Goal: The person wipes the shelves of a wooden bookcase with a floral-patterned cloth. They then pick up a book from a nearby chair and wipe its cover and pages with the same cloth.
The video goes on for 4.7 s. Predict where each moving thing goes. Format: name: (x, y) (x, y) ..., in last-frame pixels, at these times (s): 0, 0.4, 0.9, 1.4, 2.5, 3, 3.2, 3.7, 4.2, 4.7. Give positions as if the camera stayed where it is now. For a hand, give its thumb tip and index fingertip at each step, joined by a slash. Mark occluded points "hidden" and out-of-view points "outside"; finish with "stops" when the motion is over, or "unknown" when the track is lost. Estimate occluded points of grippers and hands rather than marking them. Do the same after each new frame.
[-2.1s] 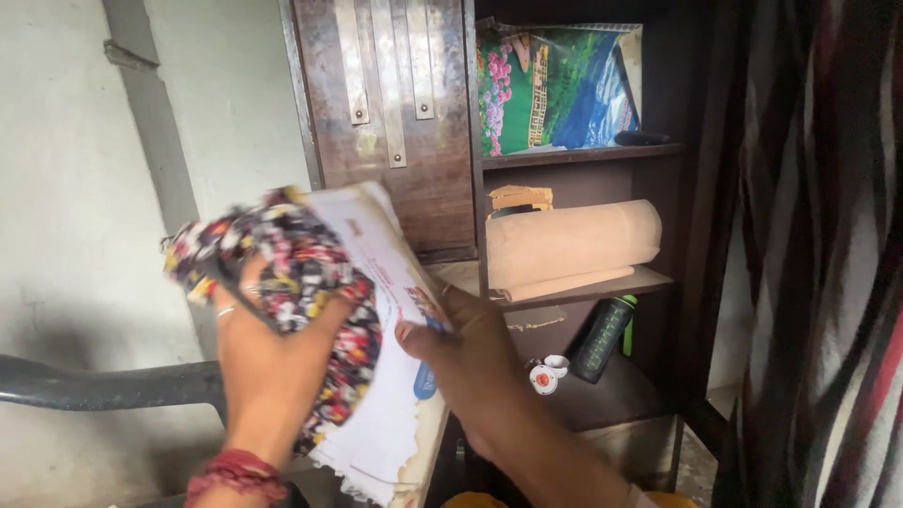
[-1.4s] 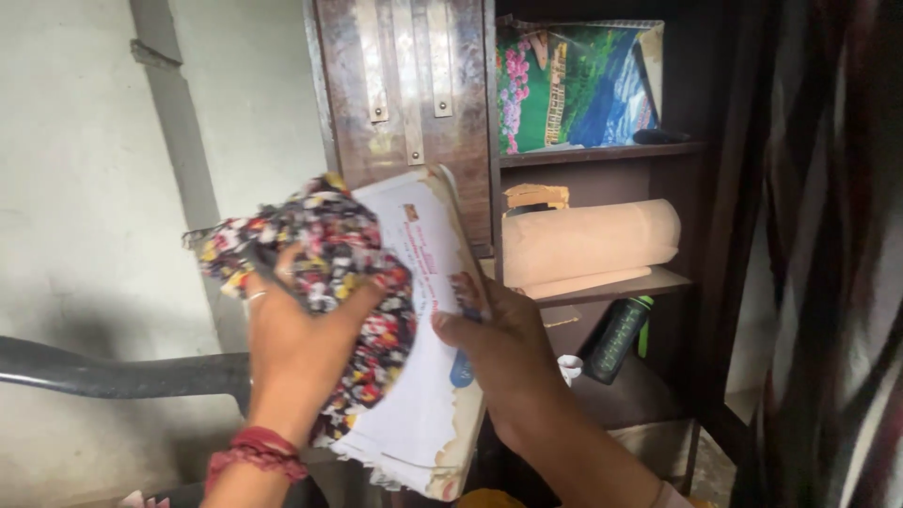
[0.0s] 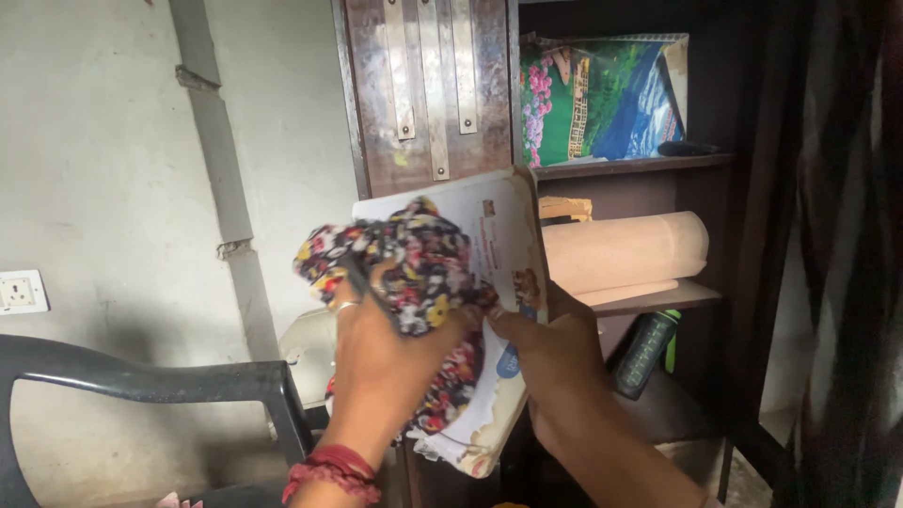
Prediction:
floral-patterned cloth: (412, 289) (416, 284) (409, 280) (420, 286) (399, 288) (411, 272) (376, 278) (411, 268) (407, 250) (396, 288)
worn white book: (451, 317) (455, 320) (466, 311) (467, 317) (463, 321) (455, 334) (447, 334) (466, 332) (460, 337) (477, 297)
left hand: (466, 318)/(423, 269) (458, 330)/(419, 258) (441, 331)/(416, 257) (427, 343)/(418, 262) (415, 337)/(413, 268) (408, 334)/(408, 261) (398, 328)/(393, 264) (415, 320)/(413, 256) (420, 320)/(420, 238) (412, 331)/(404, 262)
right hand: (493, 317)/(491, 291) (496, 317)/(496, 285) (504, 313)/(507, 283) (501, 316)/(506, 289) (501, 316)/(500, 293) (488, 328)/(486, 293) (488, 327)/(476, 301) (491, 321)/(479, 295) (491, 328)/(480, 308) (519, 301)/(515, 282)

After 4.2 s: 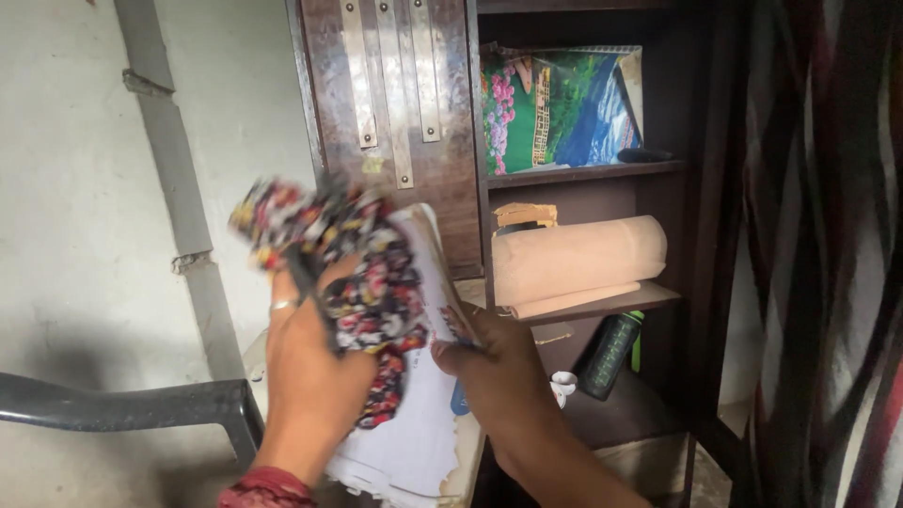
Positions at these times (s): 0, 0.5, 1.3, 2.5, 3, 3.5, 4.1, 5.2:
floral-patterned cloth: (346, 272) (338, 311) (420, 276) (313, 265) (355, 265) (344, 261) (362, 261) (359, 259)
worn white book: (406, 360) (422, 318) (516, 287) (460, 305) (491, 302) (481, 288) (495, 279) (452, 275)
left hand: (361, 344)/(358, 260) (356, 355)/(347, 284) (411, 352)/(416, 272) (331, 328)/(306, 261) (354, 324)/(327, 260) (347, 320)/(322, 256) (358, 325)/(331, 259) (352, 325)/(343, 263)
right hand: (436, 349)/(428, 329) (464, 321)/(462, 301) (525, 323)/(513, 295) (480, 342)/(460, 324) (490, 332)/(472, 314) (488, 330)/(478, 312) (497, 322)/(491, 312) (459, 329)/(451, 281)

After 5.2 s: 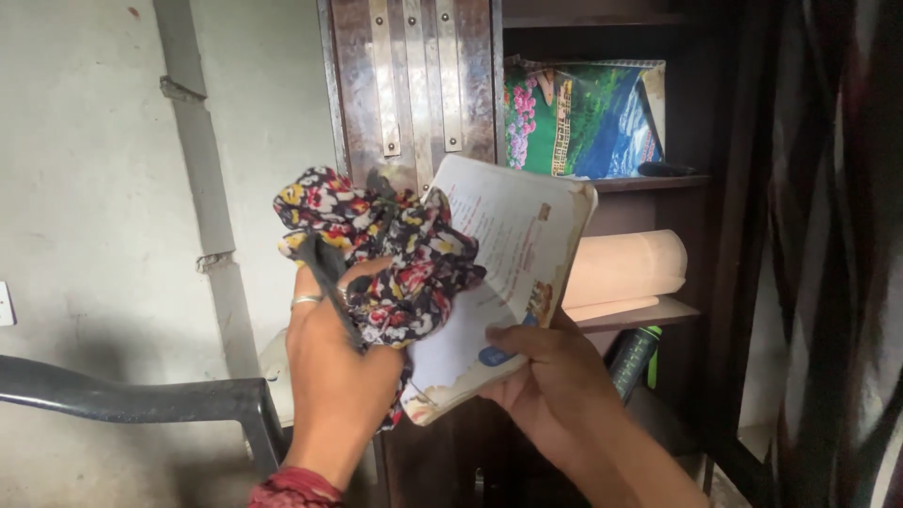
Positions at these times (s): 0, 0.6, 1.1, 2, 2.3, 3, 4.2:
floral-patterned cloth: (392, 261) (359, 276) (337, 284) (455, 280) (335, 281) (378, 273) (390, 270)
worn white book: (483, 279) (414, 311) (426, 298) (466, 364) (414, 325) (451, 301) (474, 301)
left hand: (383, 327)/(377, 265) (370, 334)/(372, 263) (350, 340)/(344, 274) (451, 355)/(462, 288) (357, 327)/(345, 273) (384, 328)/(382, 268) (391, 338)/(400, 261)
right hand: (491, 335)/(480, 286) (448, 363)/(441, 288) (476, 349)/(472, 312) (479, 365)/(466, 317) (456, 375)/(440, 298) (471, 351)/(453, 305) (506, 322)/(489, 309)

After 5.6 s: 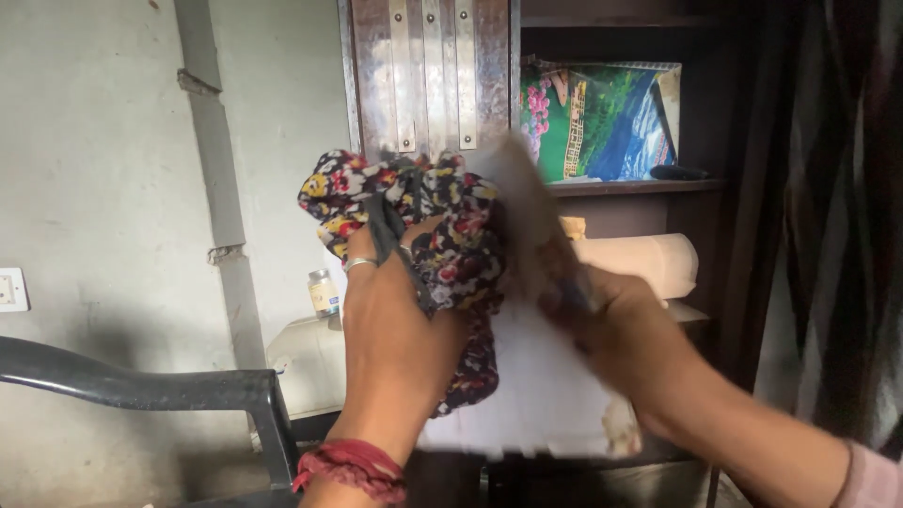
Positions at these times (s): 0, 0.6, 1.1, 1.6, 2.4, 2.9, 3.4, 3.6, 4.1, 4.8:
worn white book: (511, 313) (511, 265) (517, 313) (514, 271) (520, 266) (522, 291) (524, 306) (519, 266) (513, 300) (515, 285)
left hand: (453, 302)/(444, 221) (423, 306)/(425, 226) (443, 314)/(442, 226) (436, 312)/(436, 228) (429, 316)/(431, 231) (436, 316)/(440, 229) (435, 318)/(440, 230) (432, 317)/(433, 235) stops
right hand: (540, 298)/(529, 307) (547, 276)/(531, 279) (541, 282)/(523, 276) (548, 277)/(539, 285) (552, 270)/(543, 286) (548, 270)/(539, 289) (549, 289)/(537, 293) (556, 266)/(544, 280) (542, 280)/(525, 275) (543, 271)/(532, 277)

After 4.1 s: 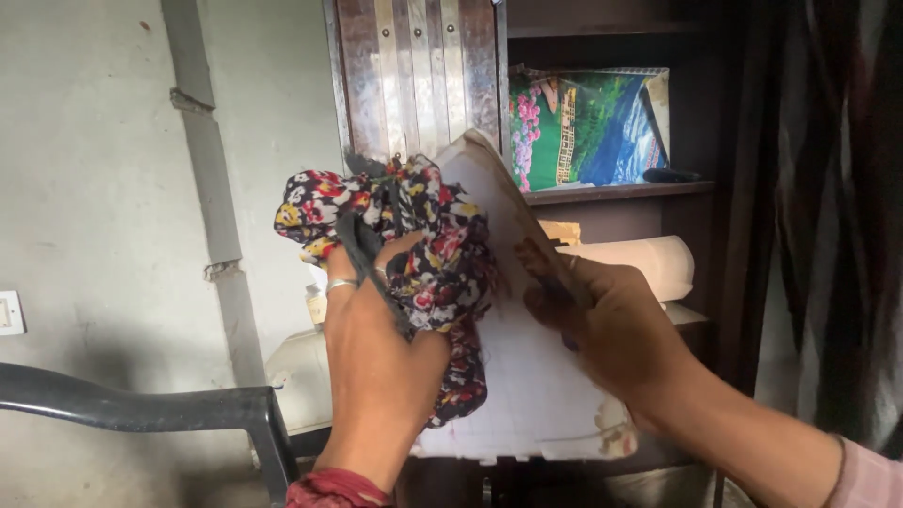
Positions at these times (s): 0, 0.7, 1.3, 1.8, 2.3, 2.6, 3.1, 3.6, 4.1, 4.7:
floral-patterned cloth: (406, 254) (412, 257) (413, 258) (429, 260) (428, 191) (441, 152) outside outside (394, 6) outside
worn white book: (501, 310) (502, 295) (509, 303) (512, 316) (497, 287) (531, 225) (515, 109) (521, 17) (578, 0) outside
left hand: (418, 328)/(417, 242) (418, 329)/(415, 245) (429, 331)/(421, 246) (459, 338)/(438, 236) (457, 251)/(440, 71) (463, 132)/(467, 69) outside outside outside outside
right hand: (529, 289)/(513, 284) (530, 280)/(520, 287) (535, 288)/(523, 294) (533, 294)/(519, 300) (539, 255)/(531, 264) (568, 180)/(570, 183) outside outside outside outside

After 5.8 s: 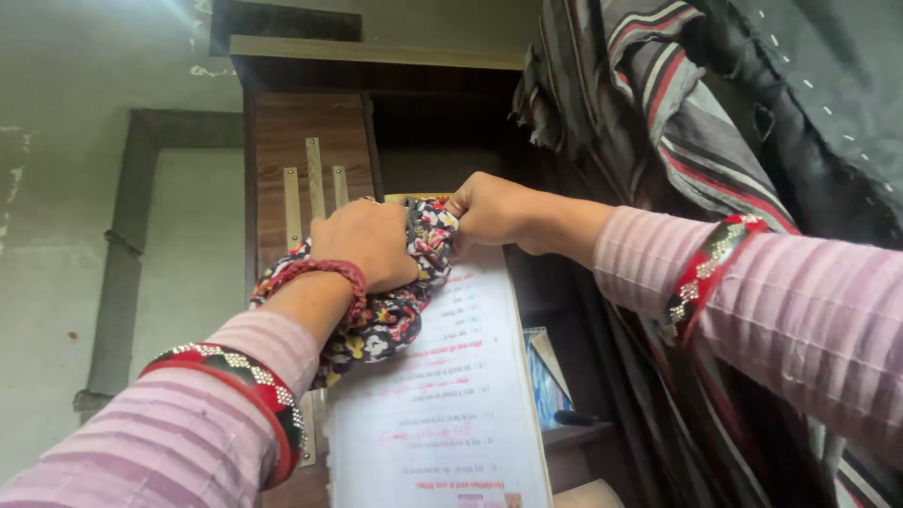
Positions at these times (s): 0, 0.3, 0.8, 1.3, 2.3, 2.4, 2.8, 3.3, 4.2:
floral-patterned cloth: (381, 294) (353, 322) (322, 345) (364, 326) (364, 351) (357, 359) (372, 353) (367, 371) (339, 439)
worn white book: (435, 374) (504, 368) (474, 356) (463, 359) (481, 375) (479, 371) (483, 383) stops
left hand: (401, 265)/(393, 236) (377, 281)/(353, 261) (334, 294)/(343, 304) (380, 259)/(356, 257) (391, 304)/(363, 295) (385, 315)/(362, 301) (393, 305)/(370, 285) (390, 307)/(372, 295) (371, 361)/(349, 330)
right hand: (454, 254)/(444, 245) (456, 241)/(451, 231) (471, 219)/(467, 212) (440, 254)/(443, 234) (438, 240)/(444, 231) (440, 237)/(446, 228) (427, 256)/(432, 245) (439, 248)/(445, 238) (446, 248)/(454, 242)

